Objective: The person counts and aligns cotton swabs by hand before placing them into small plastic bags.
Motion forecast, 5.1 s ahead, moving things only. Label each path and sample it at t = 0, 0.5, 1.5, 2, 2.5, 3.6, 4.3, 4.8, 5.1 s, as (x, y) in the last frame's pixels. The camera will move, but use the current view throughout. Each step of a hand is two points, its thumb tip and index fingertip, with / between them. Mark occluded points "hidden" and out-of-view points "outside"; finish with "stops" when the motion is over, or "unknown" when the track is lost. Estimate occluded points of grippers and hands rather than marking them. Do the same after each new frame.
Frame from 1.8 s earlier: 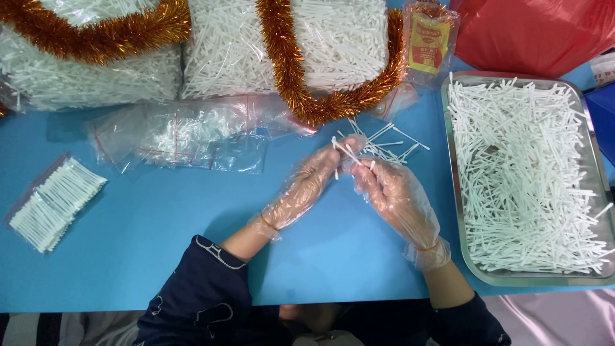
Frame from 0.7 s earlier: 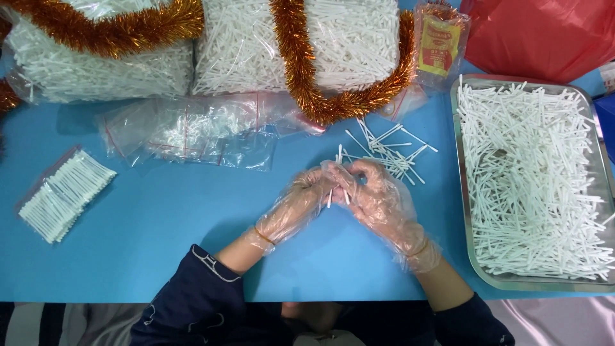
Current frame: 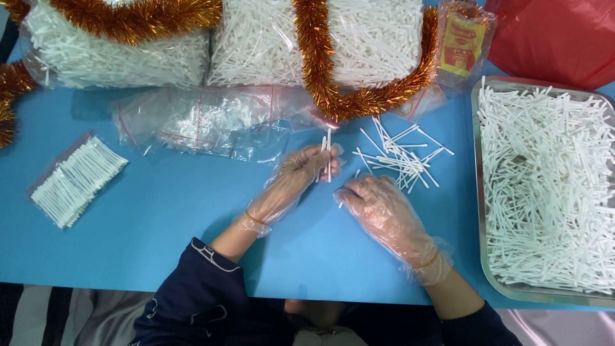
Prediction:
small bunch of white cotton swabs: (326, 157) (335, 173) (329, 189) (270, 190) (221, 191) (226, 188) stops
small bunch of white cotton swabs: hidden hidden hidden hidden hidden hidden (376, 164) (381, 159) (398, 150)
left hand: (330, 154)/(340, 157) (337, 171)/(346, 180) (341, 200)/(342, 200) (296, 214)/(312, 192) (208, 210)/(205, 177) (328, 189)/(323, 148) (352, 171)/(355, 167) (357, 169)/(354, 134) (354, 173)/(352, 133)
right hand: (349, 196)/(341, 193) (348, 199)/(328, 190) (339, 196)/(322, 185) (292, 227)/(274, 218) (227, 222)/(209, 215) (353, 179)/(363, 141) (375, 175)/(375, 171) (381, 169)/(374, 160) (395, 156)/(389, 149)

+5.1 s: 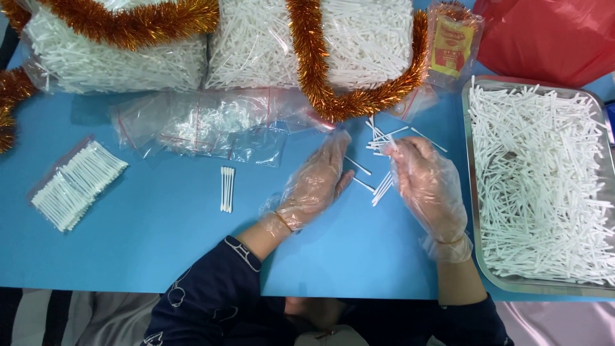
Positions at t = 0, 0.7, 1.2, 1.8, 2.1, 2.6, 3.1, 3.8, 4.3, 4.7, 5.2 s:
small bunch of white cotton swabs: (394, 150) (362, 172) (383, 161) (352, 172) (354, 180) (359, 182) (389, 163) (357, 188) (310, 187) (275, 187) (236, 186)
left hand: (352, 173)/(349, 134) (355, 197)/(353, 210) (347, 186)/(355, 196) (353, 182)/(357, 201) (359, 189)/(363, 195) (358, 191)/(363, 208) (349, 182)/(345, 191) (351, 203)/(361, 199) (333, 203)/(340, 200) (310, 215)/(323, 197) (210, 216)/(198, 175)
right hand: (391, 156)/(385, 150) (367, 166)/(363, 181) (400, 156)/(384, 163) (348, 184)/(351, 177) (340, 188)/(337, 189) (350, 180)/(346, 195) (378, 162)/(367, 173) (344, 197)/(332, 178) (339, 196)/(321, 184) (313, 210)/(301, 205) (235, 221)/(209, 210)

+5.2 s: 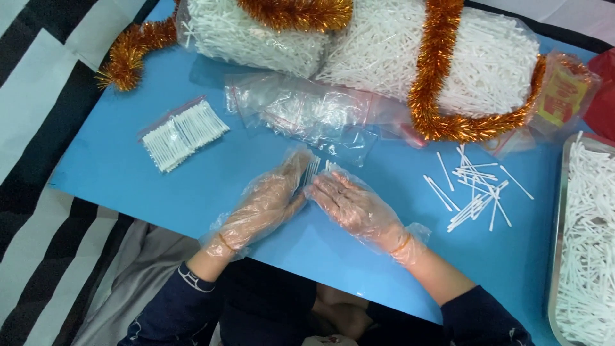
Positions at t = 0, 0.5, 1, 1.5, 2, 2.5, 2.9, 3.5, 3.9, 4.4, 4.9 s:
small bunch of white cotton swabs: hidden hidden hidden hidden (468, 212) (467, 201) (488, 179) (475, 182) (436, 187) (437, 203) (444, 205)
left hand: (318, 194)/(312, 154) (304, 207)/(302, 167) (311, 207)/(304, 161) (419, 217)/(430, 172) (444, 195)/(456, 196) (423, 199)/(433, 194) (463, 191)/(466, 168) (456, 186)/(460, 188) (471, 193)/(474, 194) (470, 204)/(475, 196) (462, 217)/(468, 208)
right hand: (330, 205)/(311, 189) (302, 205)/(298, 183) (318, 196)/(315, 175) (440, 212)/(449, 183) (489, 219)/(478, 198) (483, 200)/(472, 195) (499, 176)/(493, 174) (475, 188)/(474, 185) (438, 203)/(441, 197) (438, 208)/(436, 210) (456, 210)/(474, 181)

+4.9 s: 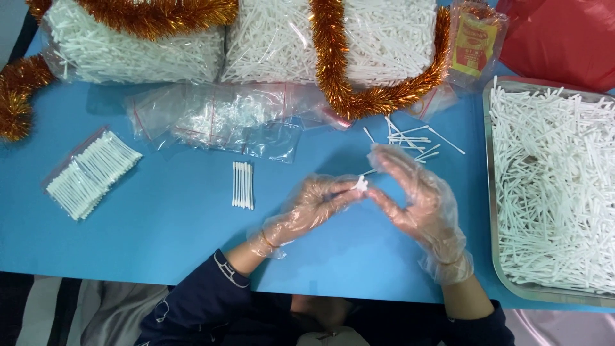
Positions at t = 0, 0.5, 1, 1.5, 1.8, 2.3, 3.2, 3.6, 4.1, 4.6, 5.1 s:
small bunch of white cotton swabs: (359, 185) (335, 201) (347, 216) (276, 196) (245, 180) (246, 194) (249, 188) stops
small bunch of white cotton swabs: hidden hidden hidden hidden hidden hidden hidden hidden (408, 164) (401, 163) (378, 172)
left hand: (367, 197)/(372, 186) (345, 213)/(352, 201) (345, 226)/(349, 226) (257, 205)/(255, 167) (220, 200)/(210, 173) (220, 199)/(214, 172) (323, 205)/(317, 157) (372, 194)/(370, 153) (352, 178)/(356, 179) (348, 177)/(348, 170) (369, 164)/(376, 160)
right hand: (364, 190)/(370, 158) (338, 217)/(331, 202) (340, 228)/(326, 214) (269, 238)/(248, 229) (243, 204)/(222, 197) (240, 222)/(216, 201) (339, 190)/(337, 164) (393, 181)/(407, 142) (403, 174)/(414, 152) (406, 172)/(412, 174) (377, 182)/(376, 180)

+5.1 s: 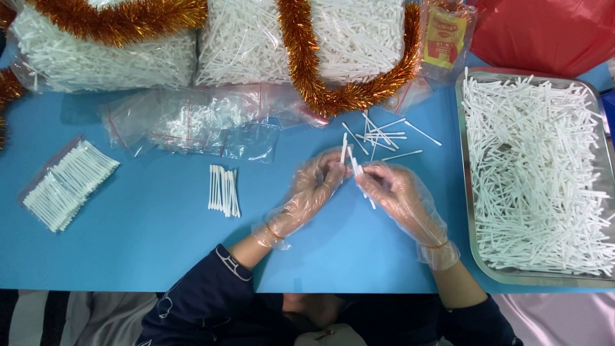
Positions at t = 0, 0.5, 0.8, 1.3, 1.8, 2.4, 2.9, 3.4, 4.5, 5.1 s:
small bunch of white cotton swabs: (356, 169) (354, 166) (353, 168) (368, 167) (379, 163) (348, 183) (346, 183) (341, 190) (327, 195) (276, 228)
left hand: (346, 162)/(352, 157) (349, 165)/(350, 161) (356, 168)/(355, 165) (368, 156)/(367, 157) (362, 148)/(363, 132) (357, 187)/(361, 174) (357, 186)/(357, 179) (347, 182)/(355, 184) (340, 195)/(327, 206) (302, 228)/(306, 219)
right hand: (355, 179)/(355, 177) (353, 175)/(357, 172) (346, 178)/(352, 177) (357, 172)/(360, 173) (368, 167)/(368, 168) (340, 195)/(344, 194) (336, 199)/(341, 201) (365, 193)/(358, 177) (338, 199)/(328, 184) (281, 214)/(274, 208)

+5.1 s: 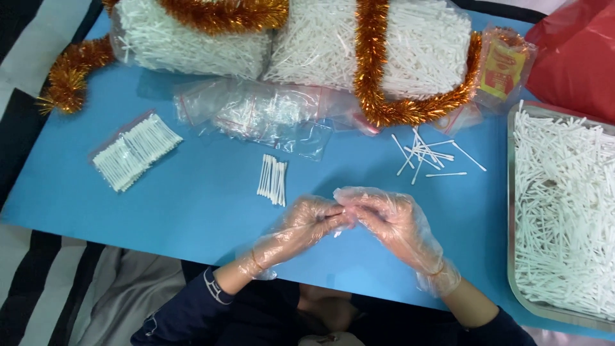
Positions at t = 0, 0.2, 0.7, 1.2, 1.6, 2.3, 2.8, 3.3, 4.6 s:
small bunch of white cotton swabs: (341, 218) (293, 207) (265, 191) (263, 190) (269, 190) stops
small clear plastic zip bag: (296, 136) (296, 136) (296, 136) (296, 136) (296, 136) (310, 135) (322, 137) (330, 161) (318, 169)
left hand: (362, 223)/(364, 215) (318, 204)/(317, 205) (257, 188)/(253, 163) (271, 185)/(265, 173) (270, 156)/(265, 144) (286, 138)/(284, 127) (286, 139)/(281, 130) (302, 157)/(306, 136) (328, 179)/(319, 158)
right hand: (346, 206)/(341, 200) (301, 185)/(296, 181) (277, 168)/(274, 160) (301, 203)/(283, 173) (310, 143)/(311, 130) (307, 144)/(314, 132) (322, 147)/(325, 146) (361, 149)/(350, 166) (312, 184)/(310, 159)

